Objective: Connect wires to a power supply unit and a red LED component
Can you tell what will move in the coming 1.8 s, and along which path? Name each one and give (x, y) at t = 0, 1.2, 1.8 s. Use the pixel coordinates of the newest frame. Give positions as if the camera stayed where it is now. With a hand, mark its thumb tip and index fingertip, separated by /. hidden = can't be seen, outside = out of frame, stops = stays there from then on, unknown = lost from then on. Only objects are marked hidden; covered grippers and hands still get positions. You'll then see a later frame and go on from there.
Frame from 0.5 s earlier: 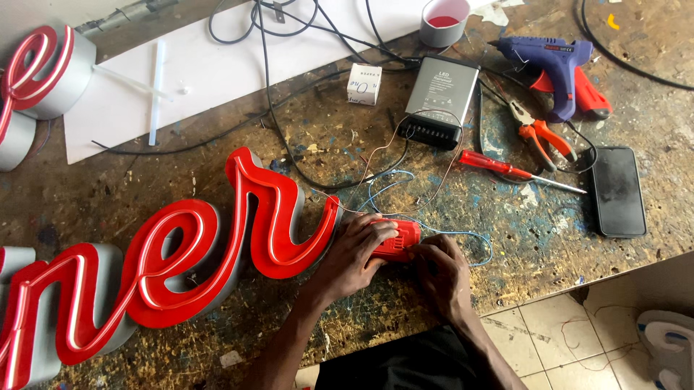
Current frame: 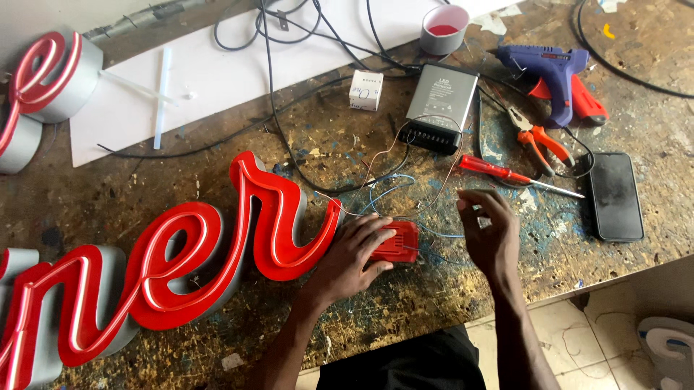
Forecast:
thin pale power supply wire: (448, 173) (460, 173) (479, 180)
left hand: (391, 266)/(395, 234) (415, 263)/(412, 214) (407, 259)/(409, 219)
right hand: (463, 203)/(456, 197) (427, 234)/(423, 232) (419, 239)/(416, 237)

